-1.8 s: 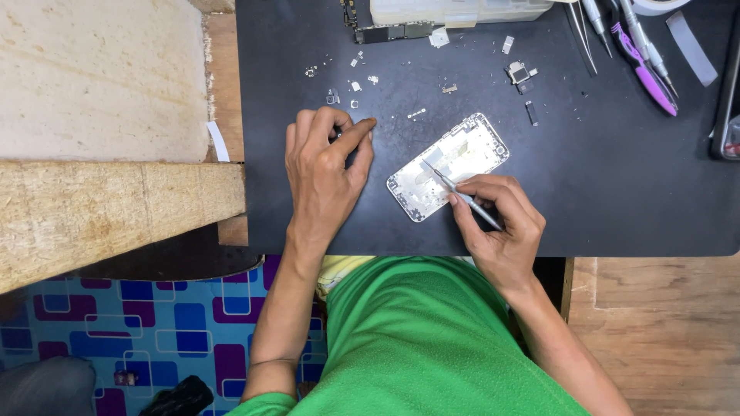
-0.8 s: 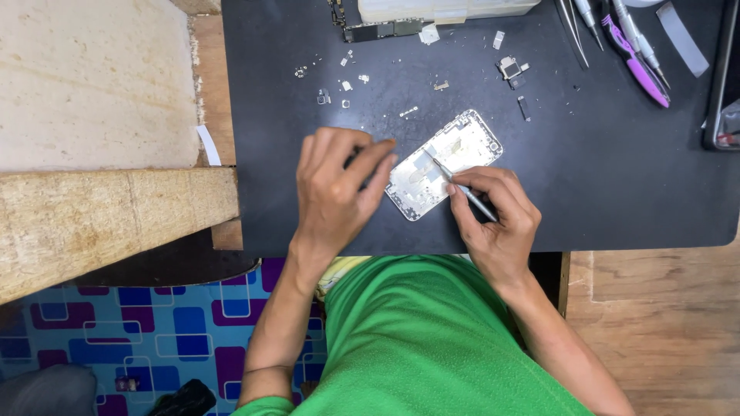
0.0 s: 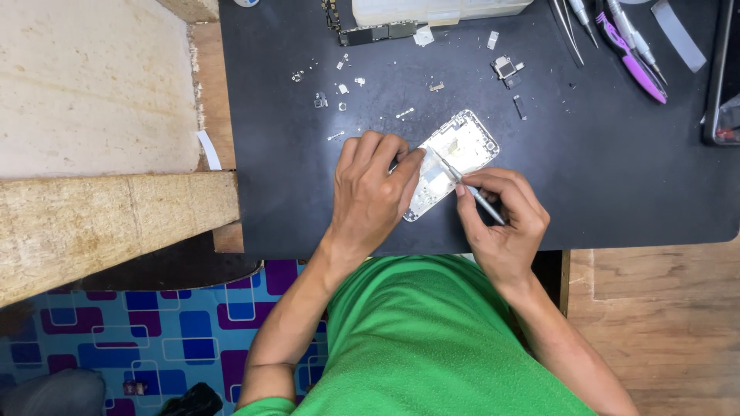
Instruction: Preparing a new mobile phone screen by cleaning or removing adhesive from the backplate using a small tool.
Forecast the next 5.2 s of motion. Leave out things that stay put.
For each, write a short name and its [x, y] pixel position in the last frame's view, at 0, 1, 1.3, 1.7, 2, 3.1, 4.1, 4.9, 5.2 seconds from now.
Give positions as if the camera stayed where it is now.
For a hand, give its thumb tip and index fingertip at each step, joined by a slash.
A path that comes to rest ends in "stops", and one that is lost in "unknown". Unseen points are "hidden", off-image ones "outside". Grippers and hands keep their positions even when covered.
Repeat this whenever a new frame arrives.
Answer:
silver precision screwdriver: [471, 191] [473, 187] [473, 187] [473, 186] [474, 187] [469, 176] stops
left hand: [415, 156]/[421, 153] [367, 134]/[367, 132] [354, 122]/[356, 124] [355, 125]/[357, 125] [352, 130]/[356, 126] [417, 166]/[419, 147] stops
right hand: [459, 182]/[463, 182] [463, 180]/[469, 180] [462, 179]/[469, 181] [463, 180]/[470, 180] [465, 181]/[471, 180] [461, 173]/[464, 171] stops

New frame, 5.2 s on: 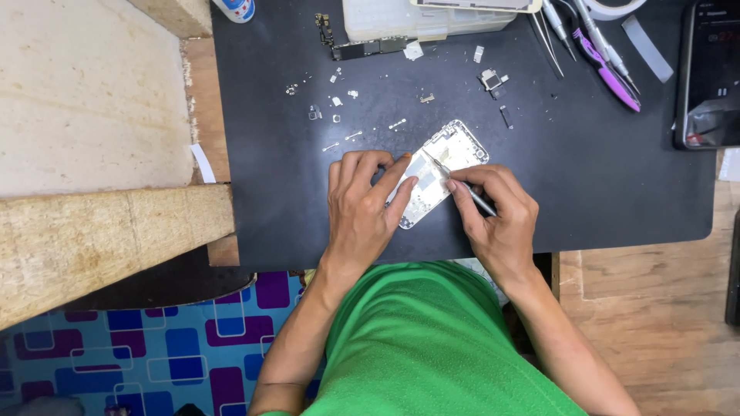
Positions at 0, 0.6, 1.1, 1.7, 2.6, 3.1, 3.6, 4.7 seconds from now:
silver precision screwdriver: [460, 183] [460, 181] [463, 182] [465, 182] [455, 196] [459, 194] [462, 192] [485, 172]
left hand: [413, 176]/[410, 157] [414, 176]/[409, 156] [415, 175]/[410, 157] [414, 174]/[411, 158] [405, 170]/[406, 164] [368, 162]/[370, 160] [362, 155]/[365, 151] [455, 210]/[421, 155]
right hand: [451, 178]/[454, 176] [448, 179]/[455, 172] [449, 179]/[458, 169] [460, 176]/[461, 168] [444, 193]/[451, 186] [446, 190]/[454, 183] [448, 188]/[457, 181] [476, 166]/[477, 160]

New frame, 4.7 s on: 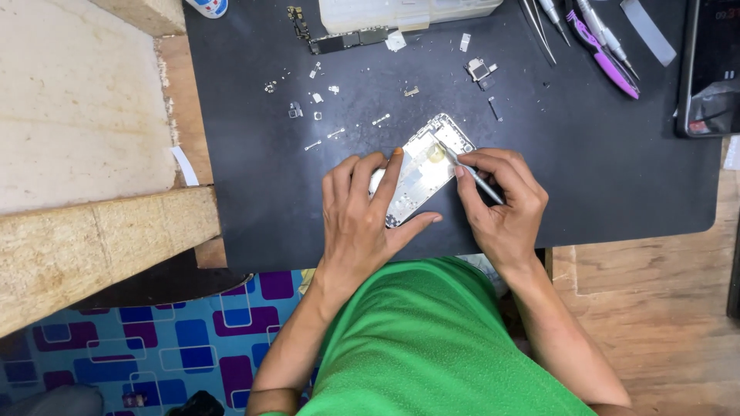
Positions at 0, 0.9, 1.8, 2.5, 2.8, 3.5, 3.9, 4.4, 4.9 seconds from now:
left hand: [438, 210]/[401, 154] [429, 199]/[401, 154] stops

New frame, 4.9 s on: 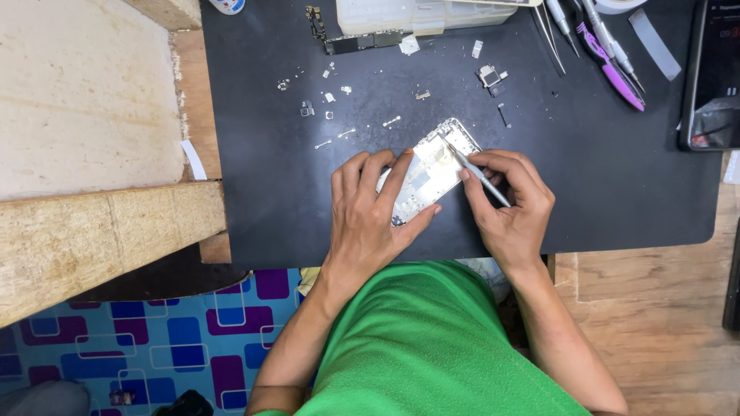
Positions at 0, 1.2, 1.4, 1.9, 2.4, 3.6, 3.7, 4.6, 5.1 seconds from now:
silver precision screwdriver: [474, 170] [421, 188] [408, 178] [404, 179] [449, 177] [510, 174] [509, 173] [508, 176] [502, 176]
left hand: [435, 203]/[410, 153] [361, 179]/[348, 161] [360, 175]/[349, 151] [367, 173]/[360, 147] [370, 177]/[359, 149] [460, 182]/[440, 147] [462, 184]/[441, 150] [429, 158]/[428, 158] [342, 164]/[339, 163]
right hand: [465, 166]/[471, 158] [417, 184]/[415, 182] [403, 175]/[400, 171] [395, 177]/[395, 173] [434, 171]/[435, 167] [497, 160]/[500, 162] [496, 162]/[498, 162] stops

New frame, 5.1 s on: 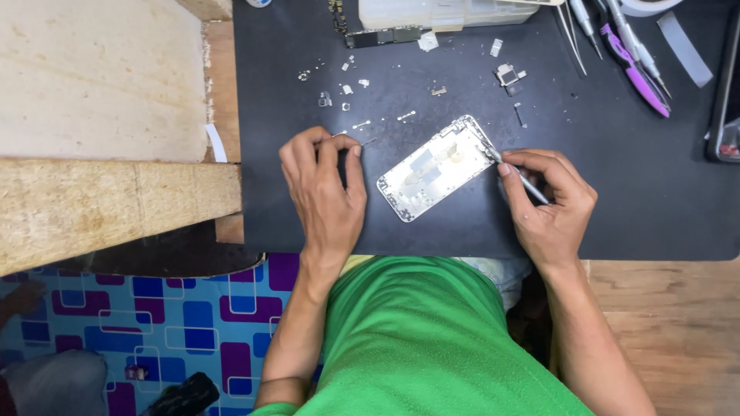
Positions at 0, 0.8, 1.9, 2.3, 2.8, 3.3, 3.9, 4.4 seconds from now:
silver precision screwdriver: [513, 172] [514, 169] [509, 164] [505, 163] stops
flat shiny metal strip: [369, 142] hidden [389, 143] stops
left hand: [354, 152]/[352, 150] [428, 169]/[424, 154] [444, 180]/[426, 148] [450, 187]/[426, 146] [451, 196]/[428, 148] stops
right hand: [503, 159]/[505, 158] [504, 158]/[506, 158] [495, 153]/[496, 151] [494, 152]/[494, 148] [486, 152]/[490, 144] [487, 152]/[498, 140] stops

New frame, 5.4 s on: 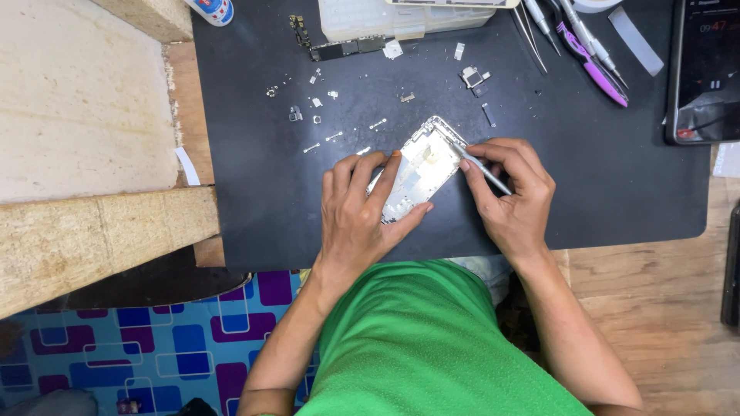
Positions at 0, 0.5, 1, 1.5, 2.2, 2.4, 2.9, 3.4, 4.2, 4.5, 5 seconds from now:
silver precision screwdriver: [475, 163] [478, 170] [409, 172] [399, 172] [413, 163] [436, 158] [482, 149] [481, 150] [480, 145] [452, 132] [442, 136]
silver phone backplate: [415, 171] [412, 172] [399, 179] [399, 179] [404, 178] [405, 177] [418, 172] [421, 171] [420, 170] [413, 171] [409, 174]
left hand: [428, 201]/[398, 155] [428, 206]/[393, 158] [379, 195]/[329, 146] [387, 198]/[347, 152] [384, 192]/[349, 148] [378, 188]/[345, 146] [410, 178]/[399, 154] [441, 179]/[420, 138] [436, 182]/[415, 141] [428, 180]/[407, 142] [421, 177]/[402, 143]
right hand: [463, 158]/[469, 148] [469, 159]/[471, 155] [404, 167]/[404, 165] [389, 166]/[389, 164] [408, 157]/[408, 157] [428, 150]/[428, 148] [474, 140]/[470, 136] [473, 142]/[467, 137] [475, 137]/[466, 135] [434, 137]/[436, 129] [433, 137]/[430, 134]

